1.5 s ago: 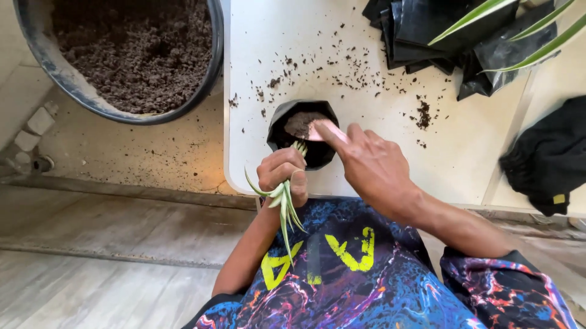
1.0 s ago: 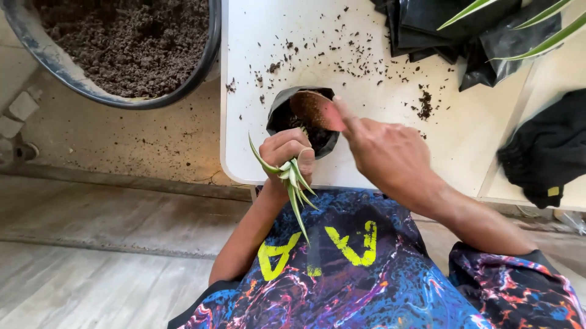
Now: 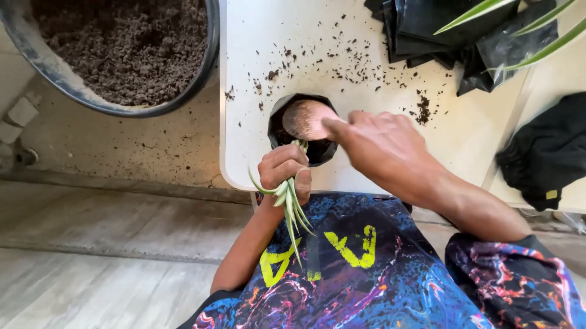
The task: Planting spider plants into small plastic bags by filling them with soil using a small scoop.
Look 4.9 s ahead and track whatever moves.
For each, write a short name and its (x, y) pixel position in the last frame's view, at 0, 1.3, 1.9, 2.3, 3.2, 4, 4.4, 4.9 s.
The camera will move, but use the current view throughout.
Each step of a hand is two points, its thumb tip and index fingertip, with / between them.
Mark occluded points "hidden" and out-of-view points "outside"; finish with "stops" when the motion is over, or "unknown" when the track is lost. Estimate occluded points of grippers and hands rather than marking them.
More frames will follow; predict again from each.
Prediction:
small pink scoop: (326, 124) (336, 132) (327, 108) (348, 105) (325, 114) (331, 114) (348, 51) (175, 32)
spider plant seedling: (287, 186) (288, 181) (286, 184) (284, 182) (287, 186) (286, 184) (304, 179) (310, 173)
left hand: (308, 167)/(305, 180) (311, 158)/(307, 176) (307, 165)/(300, 176) (305, 163)/(299, 175) (309, 167)/(301, 177) (307, 162)/(303, 178) (319, 156)/(313, 175) (330, 161)/(317, 172)
right hand: (341, 128)/(336, 134) (362, 132)/(370, 147) (344, 96)/(356, 100) (362, 102)/(367, 96) (355, 109)/(370, 121) (372, 120)/(365, 122) (347, 65)/(344, 14) (200, 36)/(190, 25)

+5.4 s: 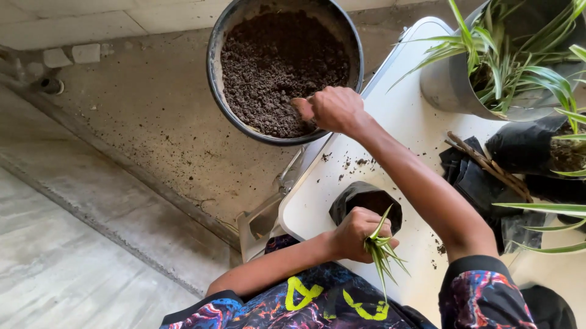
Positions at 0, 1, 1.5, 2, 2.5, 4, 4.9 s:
small pink scoop: (308, 110) (407, 169) (418, 235) (402, 232) (417, 240) (400, 247) (406, 252)
spider plant seedling: (375, 243) (380, 247) (371, 214) (377, 218) (381, 226) (378, 221) (377, 220)
left hand: (398, 237)/(379, 245) (411, 245)/(387, 251) (376, 199)/(377, 218) (402, 214)/(393, 228) (406, 221)/(394, 237) (400, 221)/(387, 232) (393, 215)/(385, 229)
right hand: (322, 112)/(323, 115) (423, 179)/(416, 158) (425, 251)/(424, 230) (415, 262)/(405, 242) (434, 268)/(416, 249) (405, 269)/(401, 255) (419, 270)/(409, 271)

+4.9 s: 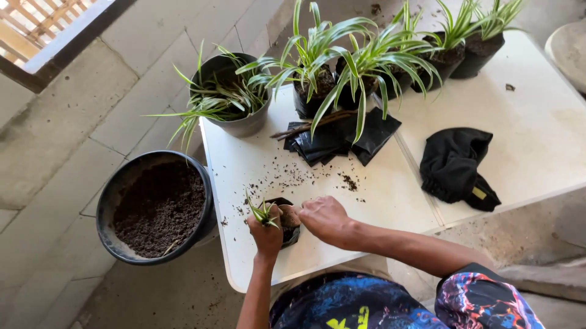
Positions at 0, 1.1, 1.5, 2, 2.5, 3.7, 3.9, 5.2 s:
small pink scoop: (292, 215) (298, 217) (299, 220) (296, 227) (293, 231) (289, 202) (287, 208) (187, 198)
spider plant seedling: (265, 218) (266, 213) (268, 214) (266, 214) (265, 213) (258, 219) (257, 220) (267, 231)
left hand: (268, 205)/(278, 216) (274, 198)/(281, 210) (274, 199)/(282, 211) (273, 197)/(282, 210) (273, 197)/(282, 209) (268, 204)/(275, 215) (265, 203)/(274, 216) (276, 215)/(279, 223)
right hand: (310, 215)/(310, 222) (315, 218)/(317, 224) (315, 218)/(323, 226) (314, 221)/(321, 230) (309, 226)/(316, 237) (302, 209)/(305, 206) (298, 211)/(303, 211) (205, 205)/(193, 200)

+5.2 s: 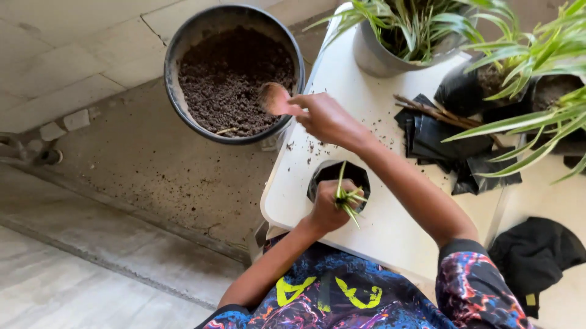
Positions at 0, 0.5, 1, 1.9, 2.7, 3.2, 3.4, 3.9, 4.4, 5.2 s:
small pink scoop: (286, 103) (281, 100) (281, 100) (271, 114) (256, 65) (259, 103) (259, 102) (306, 92) (375, 181) (370, 189)
spider plant seedling: (342, 198) (340, 208) (345, 208) (337, 202) (331, 198) (333, 197) (333, 199) (345, 202) (340, 192) (335, 183)
left hand: (364, 192)/(359, 201) (360, 197)/(353, 213) (360, 200)/(359, 215) (354, 195)/(345, 203) (346, 193)/(341, 200) (353, 188)/(344, 199) (352, 190)/(346, 201) (367, 196)/(359, 205) (361, 186)/(359, 196) (355, 174)/(356, 189)
right hand: (296, 123)/(285, 106) (347, 215)/(339, 215) (351, 297)/(322, 284) (267, 125)/(272, 112) (273, 67)/(254, 58) (254, 103)/(265, 111) (262, 102)/(265, 106) (316, 95)/(311, 87) (389, 190)/(385, 175) (382, 205)/(373, 187)

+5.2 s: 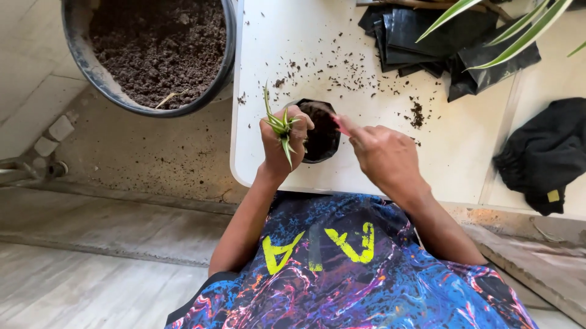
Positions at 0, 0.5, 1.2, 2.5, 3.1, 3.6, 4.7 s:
small pink scoop: (340, 123) (342, 139) (338, 122) (339, 130) (340, 139) (337, 126) (327, 117)
spider plant seedling: (284, 131) (292, 166) (296, 183) (302, 152) (301, 135) (298, 146) (294, 153)
left hand: (303, 114)/(313, 131) (310, 155)/(319, 160) (313, 175)/(321, 178) (329, 139)/(323, 135) (321, 123)/(313, 127) (322, 135)/(318, 132) (312, 131)/(299, 144)
right hand: (350, 140)/(339, 121) (360, 149)/(348, 134) (347, 125)/(356, 135) (354, 137)/(356, 144) (358, 144)/(359, 149) (350, 139)/(355, 138) (337, 128)/(341, 126)

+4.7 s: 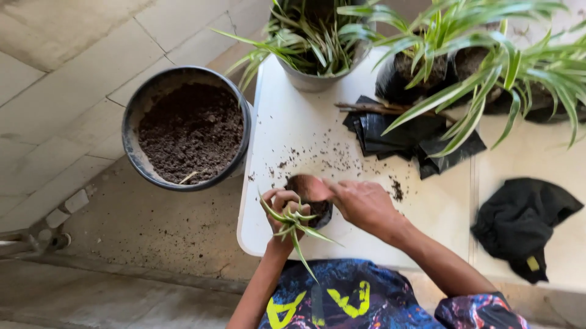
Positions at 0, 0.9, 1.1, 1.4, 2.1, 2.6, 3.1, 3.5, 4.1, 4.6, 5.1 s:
small pink scoop: (321, 190) (334, 215) (327, 219) (341, 191) (294, 190) (306, 184) (303, 195) (311, 197) (310, 192) (321, 195) (321, 191)
spider plant seedling: (294, 221) (299, 186) (301, 180) (303, 195) (337, 219) (320, 221) (309, 215) stops
left hand: (310, 202)/(299, 213) (317, 186)/(300, 196) (317, 183)/(297, 197) (322, 193)/(310, 205) (346, 206)/(337, 211) (340, 231)/(318, 205) (282, 198)/(278, 189) (277, 194)/(280, 199) (276, 194)/(278, 199) (302, 186)/(301, 179) (302, 176)/(303, 171)
right hand: (330, 199)/(333, 197) (341, 217)/(349, 226) (334, 224)/(340, 227) (345, 202)/(346, 190) (299, 190)/(306, 182) (311, 188)/(311, 182) (311, 200)/(310, 197) (322, 201)/(325, 202) (315, 204)/(319, 200) (330, 202)/(335, 204) (332, 199)/(317, 195)

